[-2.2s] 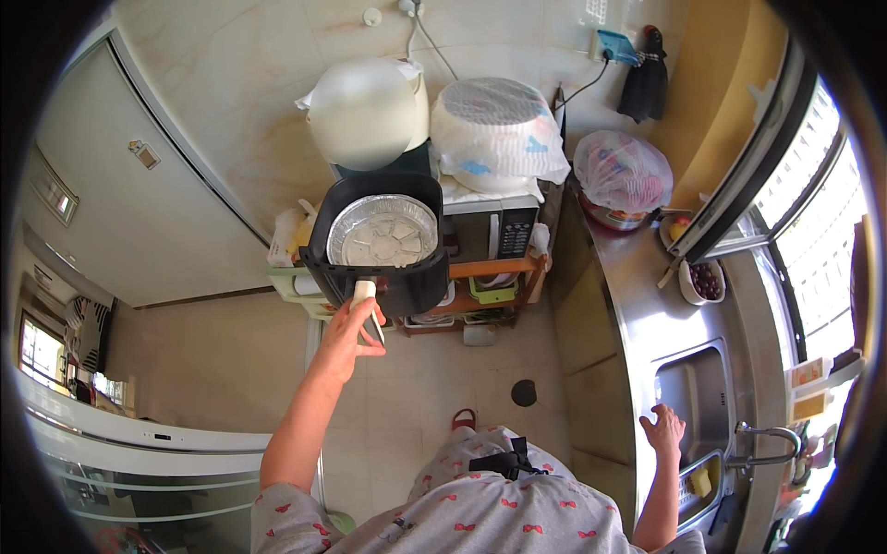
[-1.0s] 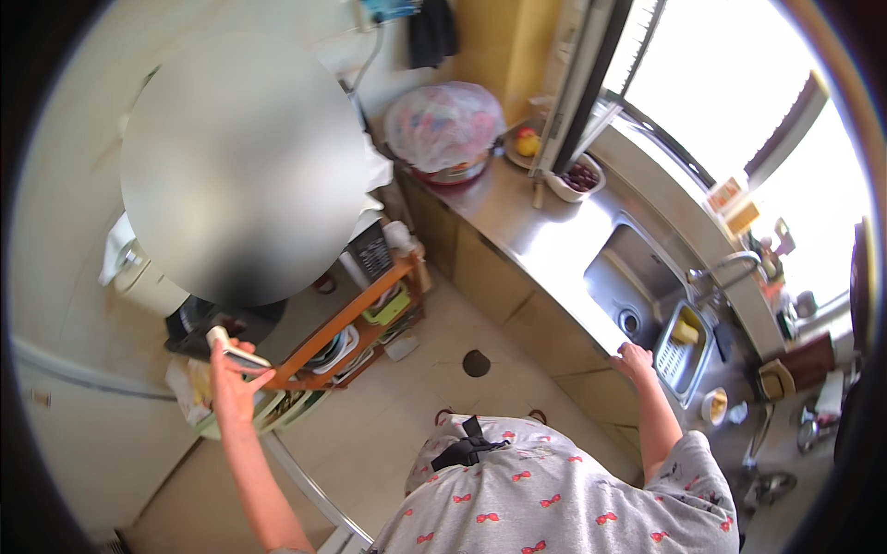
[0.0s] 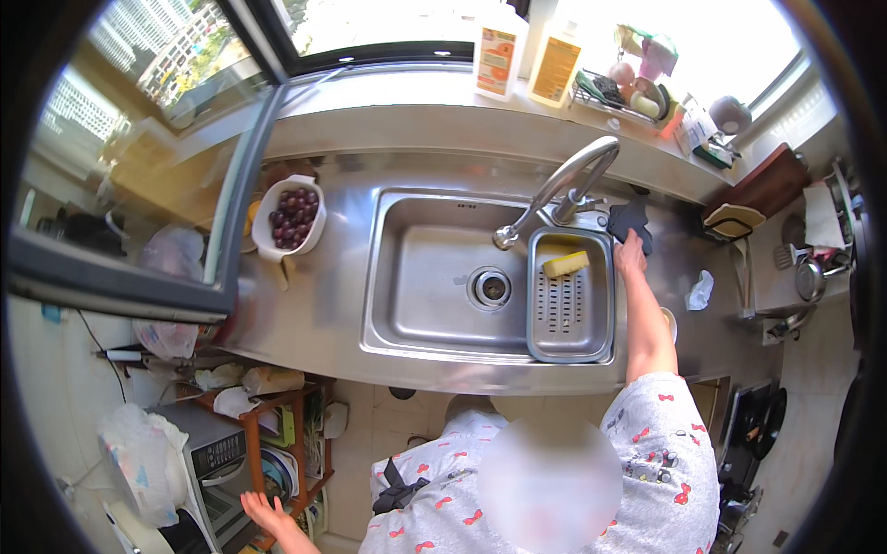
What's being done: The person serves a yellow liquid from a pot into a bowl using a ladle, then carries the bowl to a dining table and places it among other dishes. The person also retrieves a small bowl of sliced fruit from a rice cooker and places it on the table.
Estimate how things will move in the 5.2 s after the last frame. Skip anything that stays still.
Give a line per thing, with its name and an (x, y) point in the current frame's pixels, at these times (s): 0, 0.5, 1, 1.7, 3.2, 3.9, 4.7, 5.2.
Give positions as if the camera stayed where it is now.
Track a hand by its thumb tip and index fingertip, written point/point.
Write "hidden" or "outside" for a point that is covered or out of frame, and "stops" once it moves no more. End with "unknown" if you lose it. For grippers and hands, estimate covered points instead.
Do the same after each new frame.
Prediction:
dark gray cleaning cloth: (629, 222) (628, 241) (640, 246) stops
clear plastic bag of food: hidden hidden hidden hidden hidden hidden (196, 188) (272, 131)
left hand: (243, 495)/(240, 495) (269, 418)/(263, 410) (237, 424)/(232, 413) (195, 497)/(185, 479) (157, 533)/(150, 509) outside/(171, 539) (163, 499)/(165, 478) (155, 468)/(173, 449)
right hand: (618, 246)/(631, 231) (630, 234)/(634, 242) (578, 256)/(589, 247) (90, 290)/(87, 270) unknown

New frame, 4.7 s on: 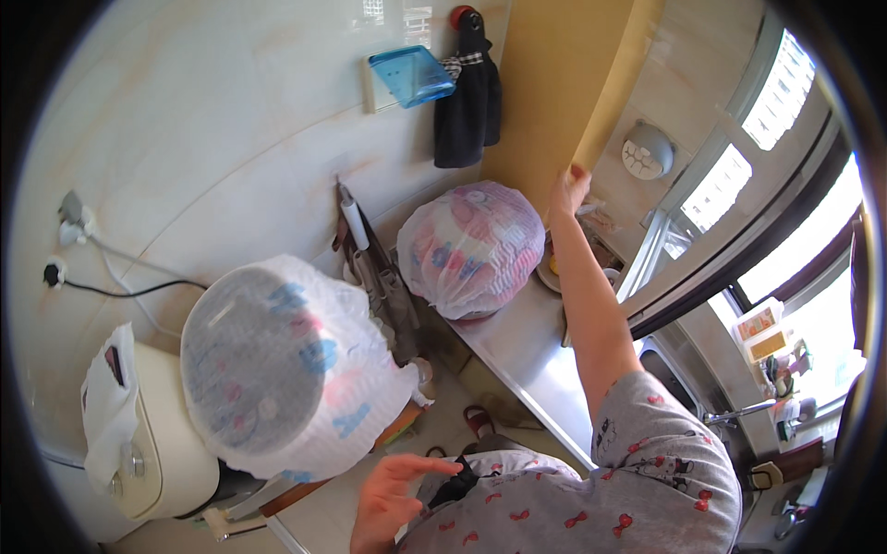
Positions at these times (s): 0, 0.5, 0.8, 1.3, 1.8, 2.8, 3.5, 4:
clear plastic bag of food: (596, 219) (607, 217) (606, 186) (516, 394) (608, 472) outside outside outside
small white bowl of sliced fruit: hidden hidden hidden (706, 510) (706, 510) (579, 516) outside outside
left hand: (433, 498)/(431, 462) (449, 447)/(460, 428) (467, 451)/(470, 423) (483, 396)/(501, 394) (586, 474)/(586, 462) outside outside outside
right hand: (563, 168)/(577, 165) (592, 207)/(597, 206) (585, 181)/(599, 179) (533, 431)/(530, 405) (678, 509)/(668, 505) (595, 513)/(588, 508) outside outside

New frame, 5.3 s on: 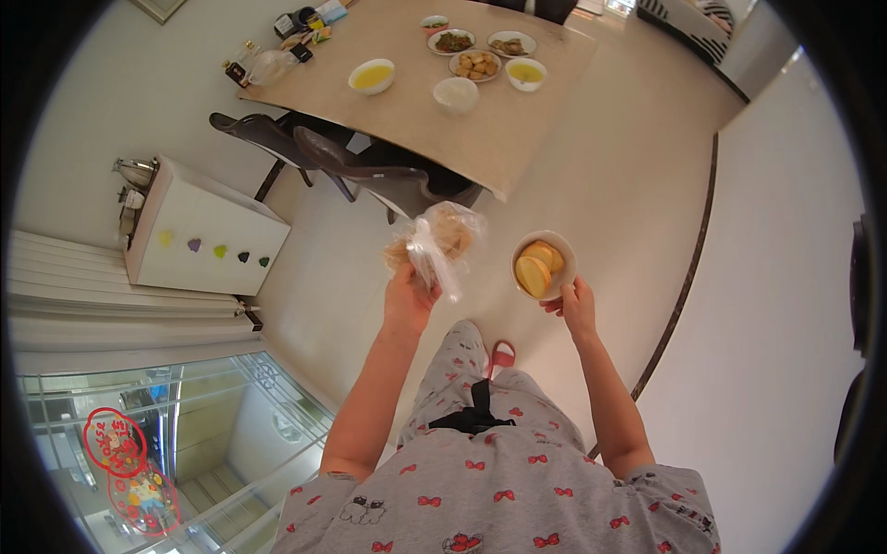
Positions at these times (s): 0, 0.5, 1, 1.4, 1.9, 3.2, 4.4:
clear plastic bag of food: (437, 244) (399, 108) (413, 93) (420, 85) (420, 85) hidden hidden
small white bowl of sliced fruit: (543, 265) (507, 143) (500, 104) (500, 101) (500, 101) hidden hidden
left hand: (407, 259)/(421, 251) (390, 134)/(385, 131) (412, 117)/(410, 124) (427, 141)/(422, 143) (467, 396)/(478, 381) outside outside
right hand: (565, 286)/(556, 283) (529, 171)/(523, 175) (524, 129)/(519, 133) (517, 167)/(521, 173) (431, 309)/(438, 309) outside outside

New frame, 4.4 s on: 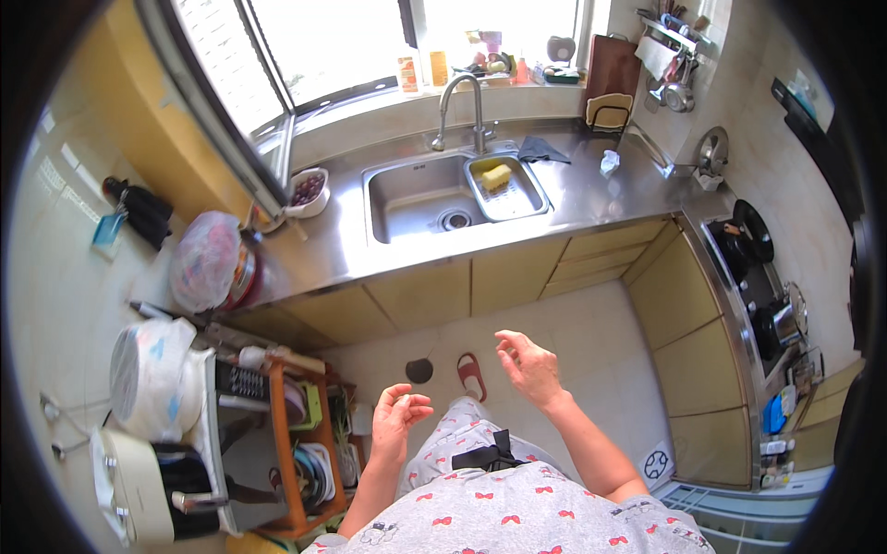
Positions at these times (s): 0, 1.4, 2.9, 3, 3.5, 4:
dark gray cleaning cloth: (541, 150) (541, 150) (574, 177) (565, 163) (558, 184) (590, 206)
crumpled white tissue: (610, 162) (529, 187) (538, 188) (533, 191) (528, 193) (519, 213)
left hand: (407, 395)/(411, 387) (531, 183)/(530, 183) (536, 182)/(533, 186) (531, 186)/(529, 189) (525, 185)/(523, 187) (516, 207)/(515, 209)
right hand: (507, 354)/(505, 337) (543, 162)/(540, 155) (563, 194)/(558, 176) (553, 179)/(549, 162) (556, 207)/(541, 194) (598, 230)/(581, 219)

